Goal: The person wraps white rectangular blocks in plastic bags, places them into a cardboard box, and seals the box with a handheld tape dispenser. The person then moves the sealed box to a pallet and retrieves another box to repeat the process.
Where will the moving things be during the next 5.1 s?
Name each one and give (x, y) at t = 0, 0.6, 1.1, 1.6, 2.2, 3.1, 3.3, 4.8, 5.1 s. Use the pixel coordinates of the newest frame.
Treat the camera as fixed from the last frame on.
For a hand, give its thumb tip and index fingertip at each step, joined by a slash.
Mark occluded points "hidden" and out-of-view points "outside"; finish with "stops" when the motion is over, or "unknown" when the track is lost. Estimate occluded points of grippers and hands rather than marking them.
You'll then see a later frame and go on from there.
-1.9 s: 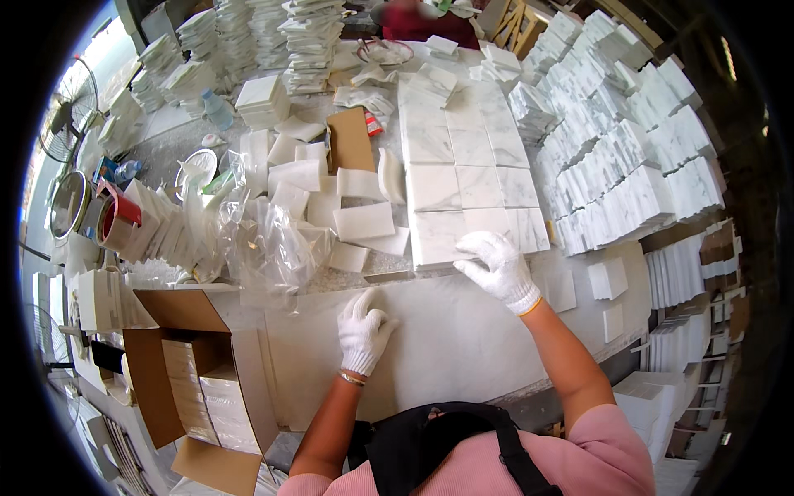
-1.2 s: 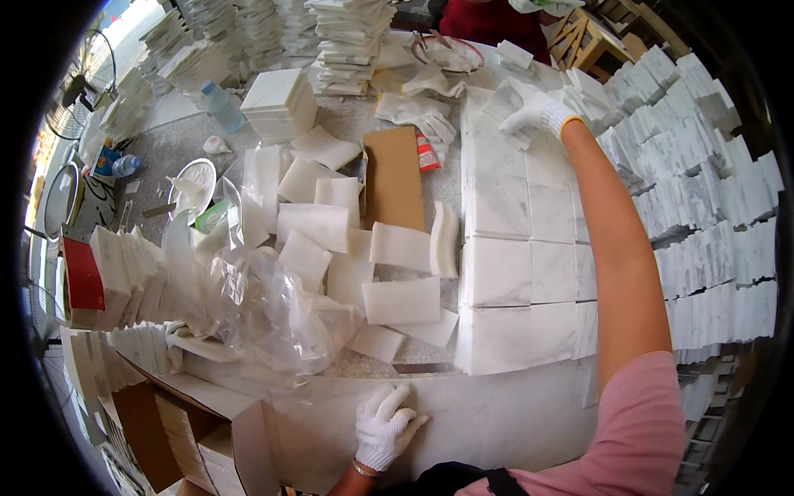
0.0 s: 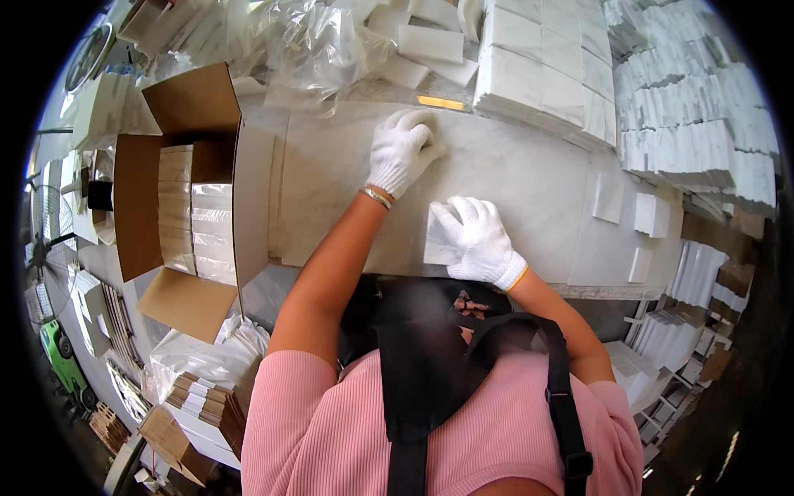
left hand: (438, 150)/(424, 145) (446, 149)/(430, 143) (444, 146)/(425, 140) (441, 145)/(423, 142) (441, 145)/(424, 142) (432, 254)/(423, 243) (418, 268)/(414, 259) (424, 274)/(437, 243) (420, 267)/(436, 245)
right hand: (454, 257)/(438, 205) (452, 260)/(437, 205) (452, 259)/(435, 205) (449, 260)/(432, 208) (450, 262)/(434, 209) (476, 248)/(478, 245) (473, 270)/(476, 266) (515, 206)/(510, 188) (540, 45)/(543, 29)

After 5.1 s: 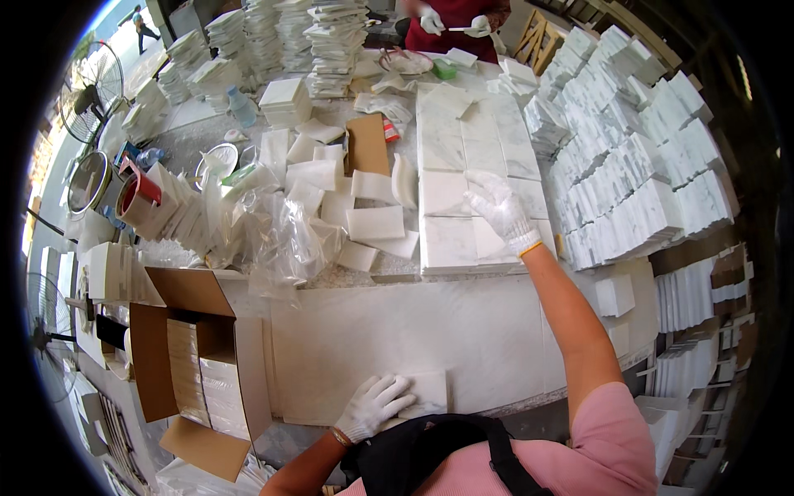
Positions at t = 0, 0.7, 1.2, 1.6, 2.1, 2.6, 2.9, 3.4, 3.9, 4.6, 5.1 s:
small bunch of white marble tiles: (452, 99) (448, 101) (457, 164) (422, 392) (418, 400) (426, 401) (421, 403) (423, 397) stops
left hand: (402, 414)/(412, 396) (402, 420)/(416, 395) (402, 415)/(416, 402) (404, 424)/(404, 403) (396, 422)/(394, 405) (418, 402)/(399, 373) (411, 397)/(398, 370) (396, 395)/(384, 367) (406, 426)/(379, 403) (407, 443)/(403, 425) (399, 486)/(400, 488)
right hand: (467, 197)/(469, 177) (447, 114)/(453, 85) (470, 197)/(461, 138) (450, 403)/(427, 359) (433, 408)/(416, 370) (439, 401)/(461, 362) (432, 404)/(453, 364) (460, 383)/(465, 355) (454, 424)/(461, 401) (432, 462)/(436, 457) (443, 485)/(444, 486)

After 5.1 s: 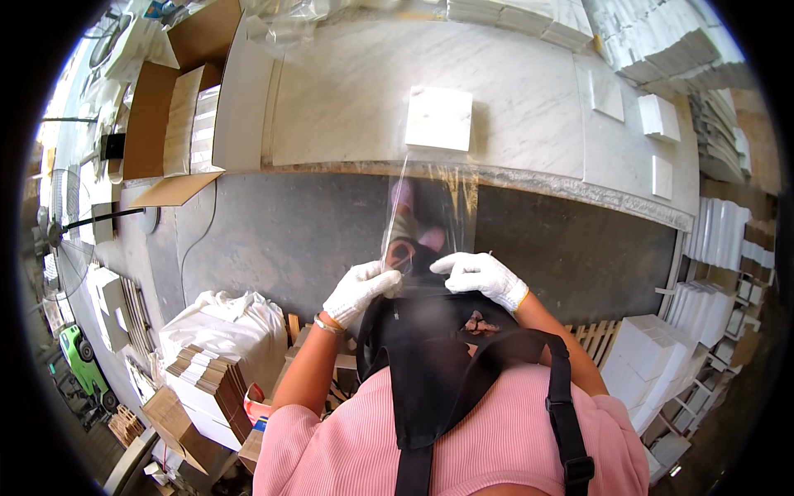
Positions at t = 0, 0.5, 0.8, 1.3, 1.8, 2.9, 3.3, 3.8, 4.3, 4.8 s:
small bunch of white marble tiles: hidden hidden hidden hidden outside outside outside (427, 86) (433, 114) (442, 118)
clear plastic wrapping bag: (431, 223) (453, 123) (448, 73) (451, 81) (450, 67) (432, 76) (441, 65) (436, 58) (445, 54) (447, 71)
left hand: (396, 274)/(397, 282) (386, 72)/(406, 90) (410, 35)/(425, 44) (417, 53)/(431, 61) (424, 57)/(437, 61) (420, 74)/(432, 84) (425, 66)/(438, 74) (427, 52)/(438, 56) (427, 51)/(440, 58) (435, 60)/(398, 22)
right hand: (452, 284)/(453, 289) (512, 111)/(500, 131) (501, 67)/(487, 68) (415, 132)/(419, 95) (455, 81)/(454, 71) outside outside (469, 147)/(437, 86) (457, 162)/(436, 101) (483, 71)/(511, 62)

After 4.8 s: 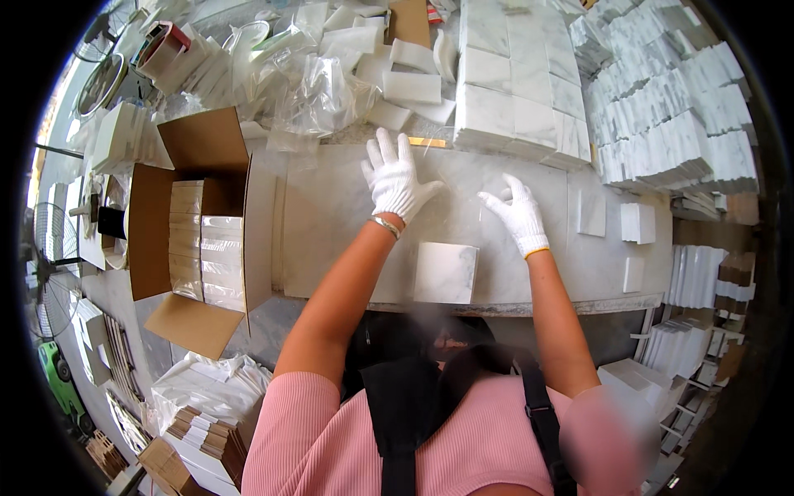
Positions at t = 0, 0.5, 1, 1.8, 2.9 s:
clear plastic wrapping bag: (447, 198) (444, 184) (479, 232) (430, 307) (424, 280)
left hand: (435, 184)/(401, 138) (446, 149)/(437, 151) (460, 254)/(465, 221) (418, 330)/(419, 325) (419, 320)/(419, 316)
right hand: (480, 198)/(506, 179) (463, 175)/(478, 156) (505, 252)/(501, 249) (507, 311)/(510, 298) (746, 169)/(754, 158)

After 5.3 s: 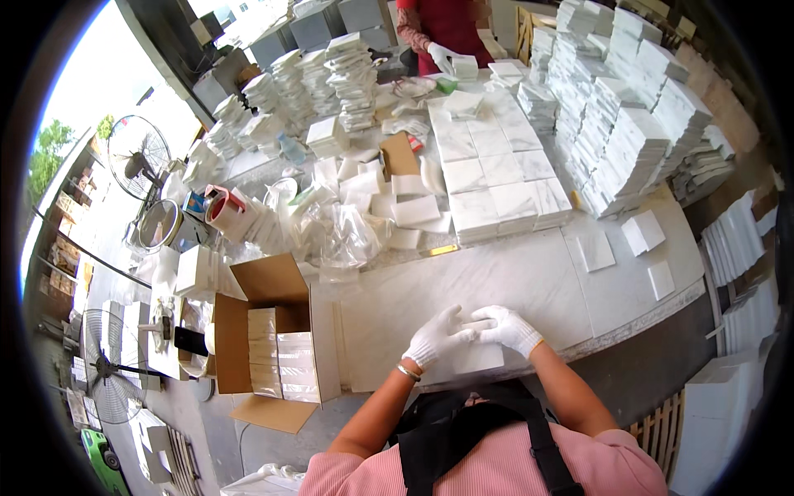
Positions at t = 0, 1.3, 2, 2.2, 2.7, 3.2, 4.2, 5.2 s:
stack of white marble tiles: (475, 351) (484, 371) (457, 339) (457, 339) (461, 336) (461, 339) (283, 295) (307, 316)
clear plastic wrapping bag: (475, 347) (483, 368) (456, 339) (456, 339) (460, 336) (460, 341) (279, 297) (305, 316)
left hand: (469, 331)/(451, 307) (476, 373)/(471, 334) (458, 361)/(418, 308) (459, 355)/(418, 311) (457, 358)/(440, 309) (449, 364)/(443, 331) (284, 318)/(283, 279) (306, 328)/(301, 302)
right hand: (472, 340)/(473, 317) (490, 381)/(508, 350) (471, 362)/(474, 299) (462, 364)/(480, 297) (472, 355)/(467, 310) (479, 356)/(464, 319) (300, 314)/(293, 276) (323, 327)/(323, 306)

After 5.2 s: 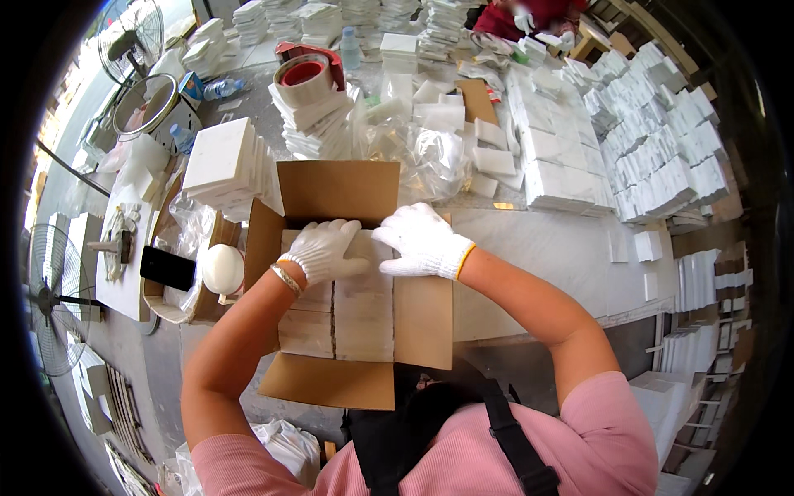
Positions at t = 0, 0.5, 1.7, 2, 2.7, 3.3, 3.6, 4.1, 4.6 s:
white foam pad: (494, 161) (484, 164) (329, 219) (337, 220) hidden hidden hidden hidden hidden
left hand: (358, 264)/(353, 230) (361, 264)/(347, 228) (367, 256)/(351, 235) (364, 254)/(350, 235) (331, 319)/(318, 297) (361, 315)/(329, 284) (336, 266)/(302, 236) (323, 275)/(301, 257) (346, 264)/(331, 240)
right hand: (389, 265)/(386, 239) (487, 170)/(484, 145) (338, 218)/(340, 207) (346, 218)/(346, 213) (348, 162)/(344, 133) (363, 187)/(344, 164) (363, 198)/(345, 180) (380, 282)/(370, 265) (461, 207)/(461, 177)

